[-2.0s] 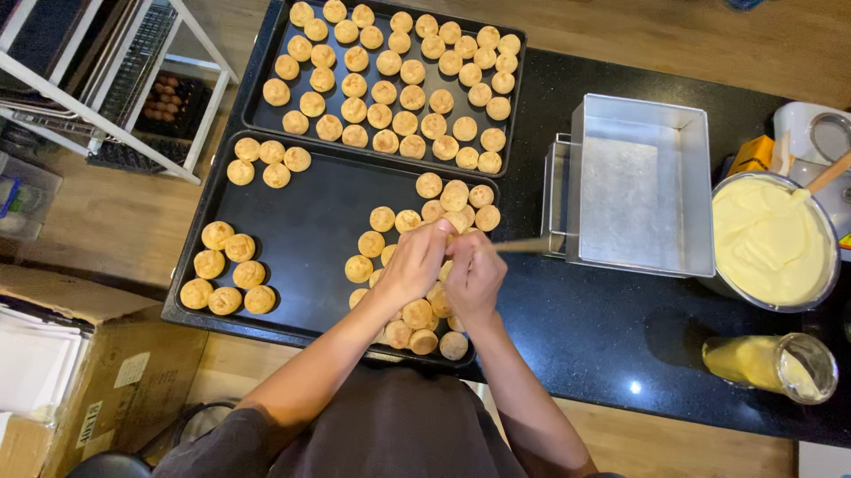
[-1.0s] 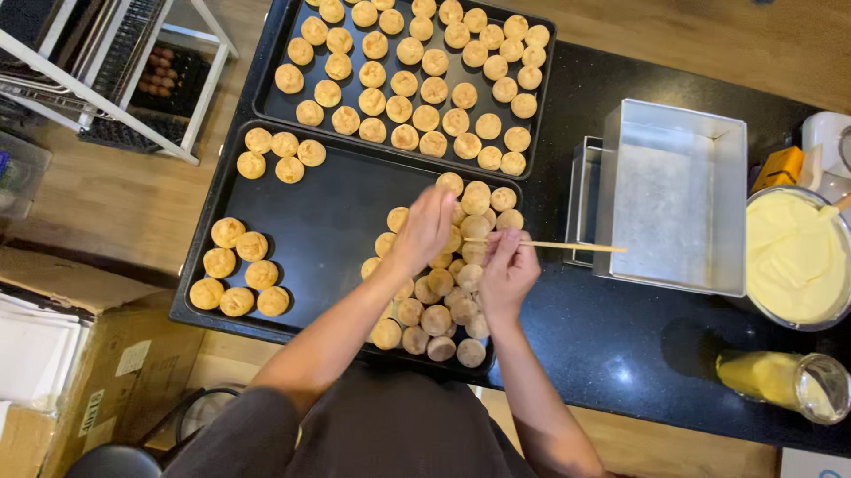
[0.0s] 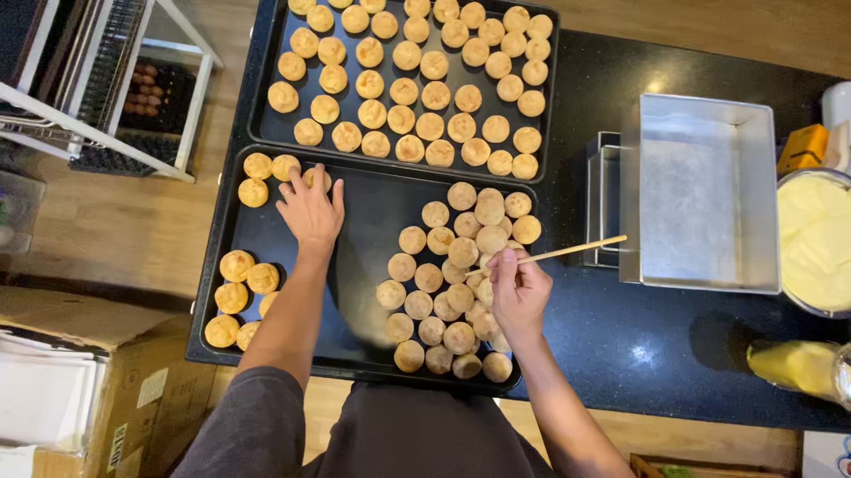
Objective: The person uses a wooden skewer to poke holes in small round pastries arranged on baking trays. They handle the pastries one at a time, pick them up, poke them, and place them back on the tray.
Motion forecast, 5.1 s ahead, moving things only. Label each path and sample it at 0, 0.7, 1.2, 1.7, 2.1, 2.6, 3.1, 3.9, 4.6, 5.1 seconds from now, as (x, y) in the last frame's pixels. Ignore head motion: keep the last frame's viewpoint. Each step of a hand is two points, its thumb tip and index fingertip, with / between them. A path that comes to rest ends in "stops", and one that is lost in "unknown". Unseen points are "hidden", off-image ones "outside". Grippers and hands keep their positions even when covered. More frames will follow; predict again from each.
wooden skewer: (548, 255) (608, 292) (620, 295) (631, 244) (623, 252) (667, 298) (593, 319) (568, 282) (550, 265) (532, 259)
round golden pastry: (316, 179) (486, 239) (519, 250) (533, 263) (527, 258) (504, 249) (496, 246) (480, 242) (436, 196) hidden
round golden pastry: (355, 223) (478, 288) (510, 299) (506, 295) (502, 293) (499, 290) (496, 286) (482, 280) hidden hidden
left hand: (340, 182)/(320, 163) (457, 223)/(500, 213) (498, 245)/(534, 231) (535, 266)/(544, 244) (525, 258)/(541, 245) (488, 241)/(519, 231) (477, 242)/(506, 229) (458, 238)/(486, 228) (437, 190)/(430, 178) (377, 170)/(349, 150)
right hand: (507, 253)/(492, 267) (546, 260)/(534, 265) (565, 277)/(551, 280) (566, 248)/(547, 263) (562, 257)/(550, 267) (601, 273)/(577, 287) (541, 300)/(530, 306) (527, 271)/(507, 287) (509, 246)/(492, 257) (495, 248)/(480, 260)

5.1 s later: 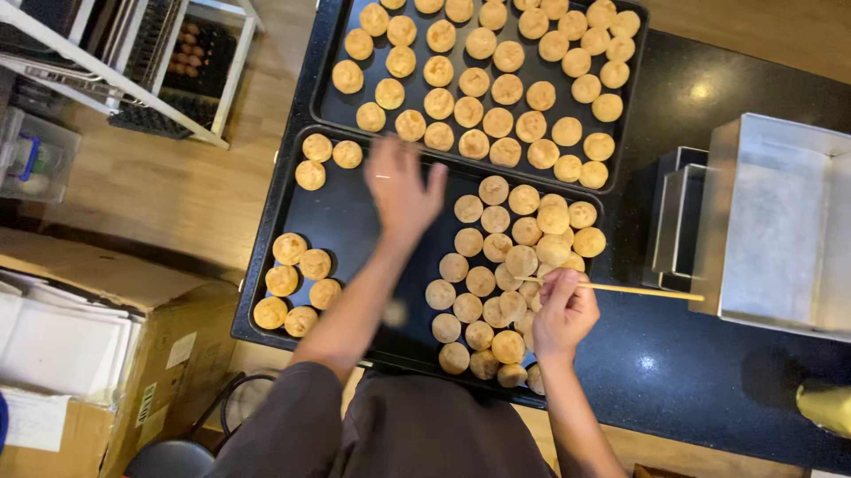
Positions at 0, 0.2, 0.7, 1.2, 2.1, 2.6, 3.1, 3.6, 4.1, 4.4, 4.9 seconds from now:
wooden skewer: (609, 288) (602, 283) (611, 287) (659, 283) (639, 298) (668, 317) (648, 307) (640, 327) (639, 316) (626, 273) (593, 278)
round golden pastry: (347, 154) (347, 154) (360, 184) (486, 243) (580, 311) hidden hidden hidden hidden hidden hidden
round golden pastry: (310, 175) (310, 175) (310, 175) (310, 175) (310, 175) (374, 216) (433, 253) (513, 269) (517, 268) (527, 277) hidden
left hand: (440, 172)/(413, 149) (378, 166)/(324, 139) (381, 182)/(346, 174) (474, 222)/(496, 228) (588, 310)/(581, 316) (467, 278)/(461, 254) (435, 253)/(453, 252) (519, 257)/(550, 281) (521, 257)/(557, 274) (538, 283)/(554, 285) (458, 230)/(453, 236)
right hand: (568, 272)/(548, 281) (563, 267)/(543, 277) (569, 276)/(547, 287) (603, 270)/(577, 277) (607, 295)/(579, 312) (634, 302)/(606, 311) (604, 304)/(580, 314) (578, 309)/(564, 311) (591, 298)/(563, 301) (582, 273)/(558, 292) (558, 265)/(538, 273)

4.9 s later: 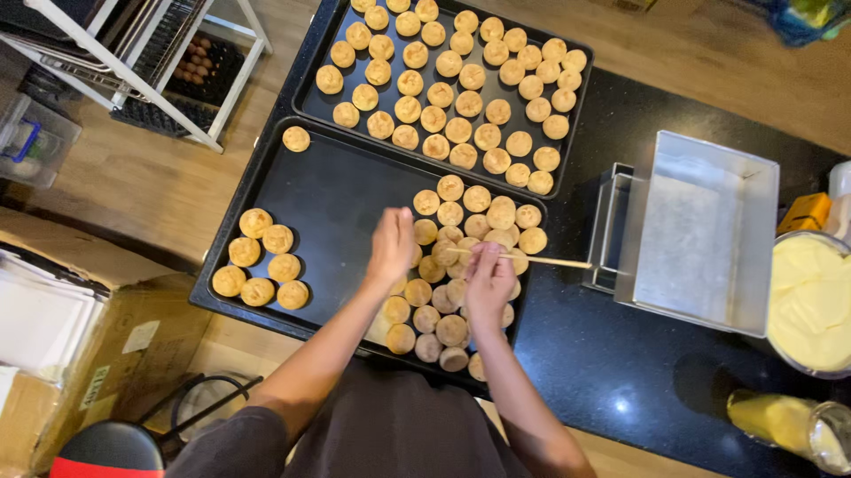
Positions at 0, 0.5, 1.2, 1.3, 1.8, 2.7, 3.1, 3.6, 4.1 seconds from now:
wooden skewer: (519, 258) (517, 250) (542, 247) (506, 244) (579, 257) (542, 278) (552, 253) (608, 278) (629, 300)
round golden pastry: (296, 138) (296, 138) (416, 212) (446, 225) (509, 273) hidden hidden hidden hidden
round golden pastry: (540, 182) (540, 182) (540, 182) (540, 182) (540, 182) (540, 182) (540, 182) (540, 182) (537, 148)
left hand: (407, 211)/(405, 220) (346, 159)/(320, 143) (402, 179)/(431, 204) (435, 186)/(461, 214) (511, 245)/(506, 270) (452, 257)/(458, 280) (383, 233)/(358, 236) (535, 188)/(541, 162) (540, 155)/(546, 129)
right hand: (489, 244)/(472, 252) (486, 239)/(470, 249) (475, 212)/(462, 221) (458, 215)/(451, 220) (536, 260)/(523, 276) (514, 273)/(495, 286) (520, 247)/(504, 259) (578, 261)/(556, 268) (599, 280)/(576, 283)

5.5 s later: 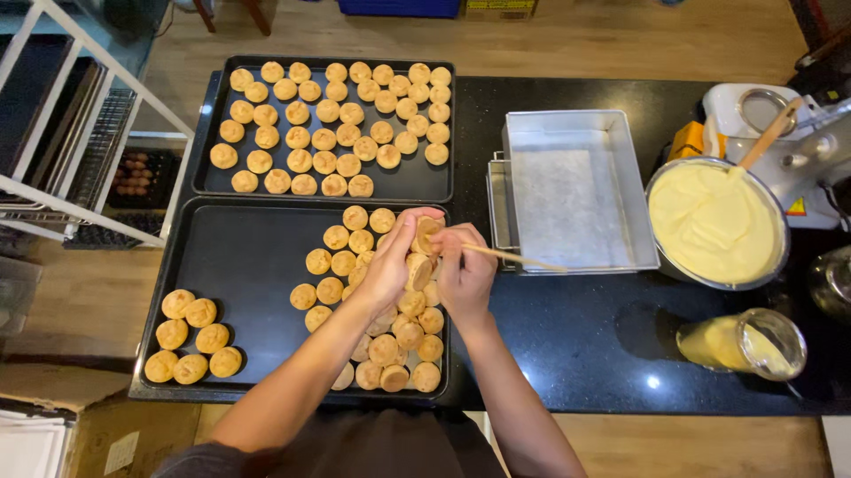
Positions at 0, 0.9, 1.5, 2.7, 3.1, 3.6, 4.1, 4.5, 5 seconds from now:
wooden skewer: (495, 252) (534, 300) (493, 272) (444, 266) (445, 246) (455, 242) (433, 204) (438, 248) (467, 263)
round golden pastry: (427, 235) (420, 239) (416, 254) hidden hidden hidden hidden hidden hidden
round golden pastry: (418, 271) (416, 272) (420, 290) hidden hidden hidden hidden hidden hidden
round golden pastry: (259, 161) (259, 161) (259, 161) (259, 161) (259, 161) (284, 170) (319, 183) (381, 223) (414, 236)
round golden pastry: (245, 182) (245, 182) (245, 182) (245, 182) (245, 182) (272, 197) (310, 218) (375, 264) (412, 278)
left hand: (406, 218)/(438, 219) (400, 223)/(433, 221) (392, 243)/(418, 236) (340, 253)/(341, 250) (313, 239)/(296, 231) (288, 167)/(278, 151) (290, 171)/(321, 160) (355, 211)/(392, 203) (394, 226)/(416, 216)
right hand: (452, 235)/(440, 243) (485, 266)/(464, 277) (459, 268)/(441, 288) (420, 262)/(408, 275) (420, 245)/(409, 259) (430, 238)/(417, 254) (385, 196)/(376, 210) (388, 223)/(385, 229) (424, 241)/(421, 245)

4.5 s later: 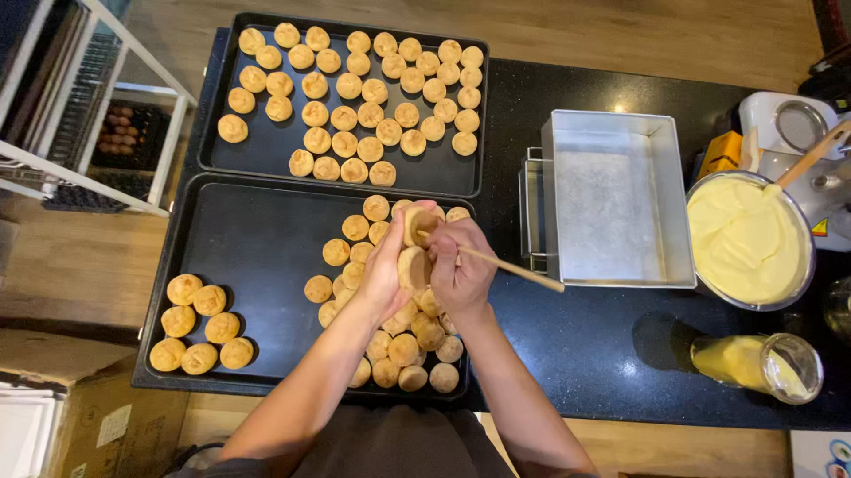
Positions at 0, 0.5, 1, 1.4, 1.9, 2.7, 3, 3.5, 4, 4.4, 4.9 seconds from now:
wooden skewer: (492, 260) (515, 275) (558, 269) (535, 241) (592, 318) (554, 289) (528, 273) (525, 276) (519, 276) (513, 239) (485, 214)
round golden pastry: (420, 224) (456, 241) (463, 254) (467, 259) (448, 251) hidden hidden hidden hidden hidden hidden
round golden pastry: (414, 268) (449, 283) (452, 288) (456, 293) (440, 282) hidden hidden hidden hidden hidden hidden
round golden pastry: (241, 100) (241, 100) (241, 100) (241, 100) (241, 100) (241, 100) (241, 100) (241, 100) (241, 100) (241, 100) (267, 112)
left hand: (395, 211)/(433, 203) (436, 229)/(455, 218) (447, 236)/(463, 236) (457, 240)/(471, 245) (439, 232)/(458, 237) (389, 243)/(375, 223) (450, 254)/(463, 267) (452, 251)/(457, 259) (420, 238)/(414, 236) (337, 165)/(315, 154) (279, 110)/(255, 68)
right hand: (440, 231)/(433, 236) (473, 250)/(466, 253) (510, 254)/(486, 263) (499, 246)/(487, 259) (552, 291)/(523, 293) (504, 277)/(485, 290) (486, 267)/(471, 280) (493, 265)/(474, 275) (494, 261)/(474, 271) (486, 226)/(468, 241) (456, 210)/(442, 225)

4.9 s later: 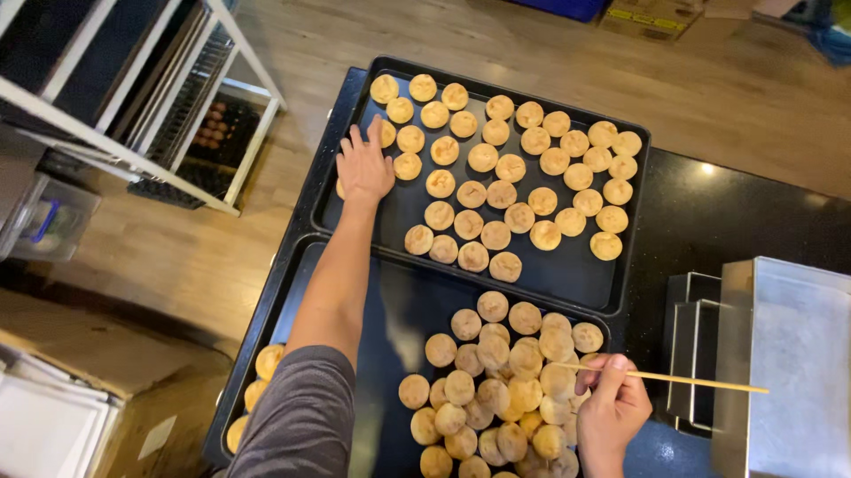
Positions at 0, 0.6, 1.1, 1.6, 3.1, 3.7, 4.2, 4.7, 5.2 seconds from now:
wooden skewer: (661, 377) (675, 359) outside outside outside (627, 405) (658, 384) (677, 385) (733, 386)
round golden pastry: (383, 133) (427, 175) (638, 426) outside hidden hidden hidden hidden hidden
round golden pastry: (396, 187) (429, 212) (603, 468) outside hidden hidden hidden hidden hidden
round golden pastry: (419, 239) (419, 239) (419, 239) (419, 239) (419, 239) (419, 239) (441, 260) (471, 287) (510, 323)
round golden pastry: (439, 215) (439, 215) (439, 215) (439, 215) (439, 215) (439, 215) (439, 215) (428, 189) (514, 270)
left hand: (388, 163)/(374, 116) (409, 169)/(424, 161) (596, 387)/(633, 373) (678, 460)/(690, 433) (577, 470)/(571, 432) (419, 438)/(393, 428) (423, 215)/(418, 186) (444, 198)/(425, 171) (483, 246)/(532, 249)
right hand: (617, 358)/(591, 367) (613, 344)/(588, 351) (665, 441)/(655, 441) outside outside (587, 406)/(564, 426) (607, 375)/(582, 392) (619, 378)/(594, 393) (666, 354)/(626, 357)

